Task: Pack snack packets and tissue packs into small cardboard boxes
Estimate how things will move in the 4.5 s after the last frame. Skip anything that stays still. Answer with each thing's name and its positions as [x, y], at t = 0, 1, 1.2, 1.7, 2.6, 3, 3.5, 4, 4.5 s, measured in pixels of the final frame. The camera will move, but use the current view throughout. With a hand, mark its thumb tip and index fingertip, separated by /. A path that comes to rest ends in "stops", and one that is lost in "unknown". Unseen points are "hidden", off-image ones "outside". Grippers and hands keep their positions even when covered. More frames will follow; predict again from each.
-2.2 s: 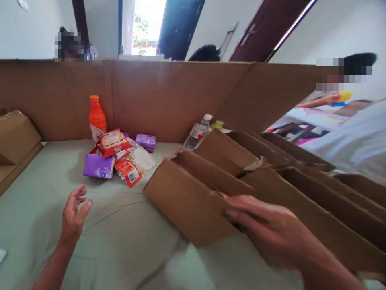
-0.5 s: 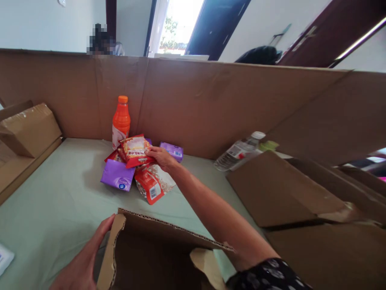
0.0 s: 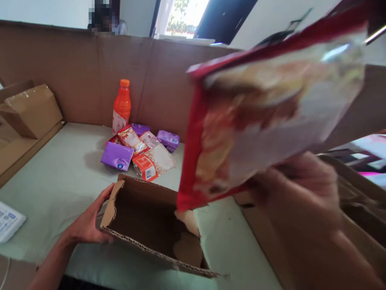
small cardboard box with rounded flaps: [154, 224] [154, 223] [159, 221] [159, 214] [172, 219] [168, 223] [161, 224] [141, 227] [37, 200]
red snack packet: [265, 117] [160, 204] [149, 212] [137, 218] [153, 215] hidden hidden hidden hidden
left hand: [113, 245]/[115, 185] [115, 242]/[113, 181] [115, 242]/[114, 182] [114, 239]/[115, 183] [115, 223]/[122, 204] [118, 215]/[116, 183] [122, 241]/[125, 198] [112, 265]/[110, 215] [28, 235]/[19, 197]

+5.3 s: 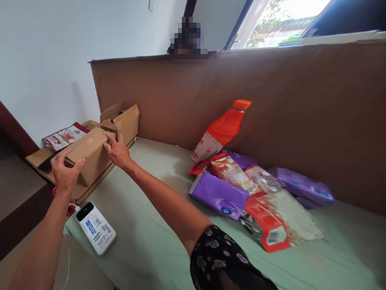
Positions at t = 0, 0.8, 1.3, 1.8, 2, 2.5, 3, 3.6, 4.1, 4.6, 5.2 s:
small cardboard box with rounded flaps: [89, 155] [129, 151] stops
purple tissue pack: [218, 195] [218, 195] [218, 195] [218, 195] [218, 195] [218, 195] [218, 195] outside hidden hidden outside
left hand: [82, 158]/[71, 152] [174, 184]/[162, 157] [216, 196]/[204, 170] outside/[323, 282] unknown
right hand: [104, 144]/[107, 135] [206, 219]/[200, 208] unknown

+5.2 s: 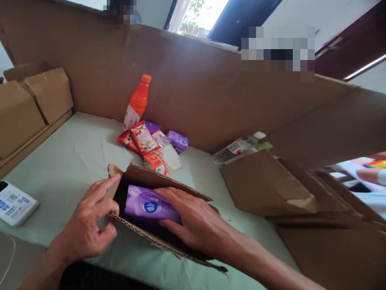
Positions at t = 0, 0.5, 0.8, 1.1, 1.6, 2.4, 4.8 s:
small cardboard box with torn flaps: [163, 216] [162, 219] [160, 215] [165, 210] [163, 203] [159, 209] hidden
left hand: [108, 214]/[114, 220] [111, 215]/[120, 217] [110, 217]/[122, 217] [115, 209]/[122, 200] [122, 198]/[126, 185] [125, 206]/[129, 195] unknown
right hand: [164, 218]/[151, 192] [161, 218]/[154, 204] [166, 214]/[158, 202] [221, 254]/[207, 230] [192, 223]/[220, 192] [190, 239]/[182, 205] [230, 165]/[236, 154]

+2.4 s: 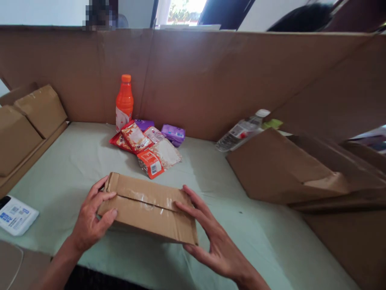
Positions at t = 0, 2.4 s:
right hand: [180, 238]/[172, 203] [224, 155]/[228, 142]

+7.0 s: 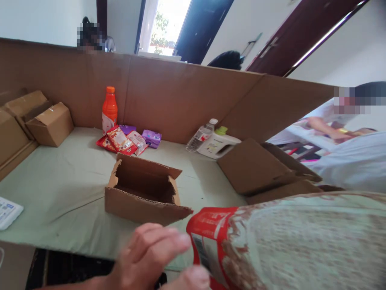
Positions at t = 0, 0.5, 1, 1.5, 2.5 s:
red and beige Three Squirrels nut pouch: hidden [174, 246] [283, 137] [147, 210] [190, 152]
left hand: outside/[203, 280] [171, 279]/[172, 234] [109, 189]/[112, 167] [125, 206]/[138, 189] [115, 200]/[126, 191]

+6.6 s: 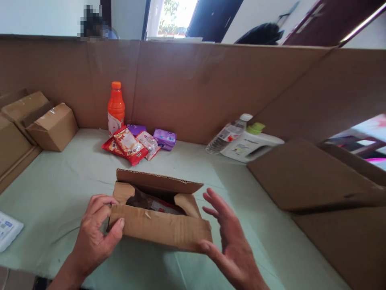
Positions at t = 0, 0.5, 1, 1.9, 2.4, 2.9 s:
small cardboard box with clear tape: [160, 213] [157, 215] [156, 214] [159, 214] [158, 213] [127, 202]
left hand: [116, 215]/[114, 223] [116, 215]/[117, 214] [115, 215]/[114, 204] [118, 214]/[124, 197] [120, 219]/[126, 198] [104, 232]/[94, 207]
right hand: [201, 234]/[210, 193] [192, 219]/[192, 188] [194, 230]/[187, 204] [198, 255]/[187, 207] [196, 247]/[186, 203] [159, 204]/[154, 179]

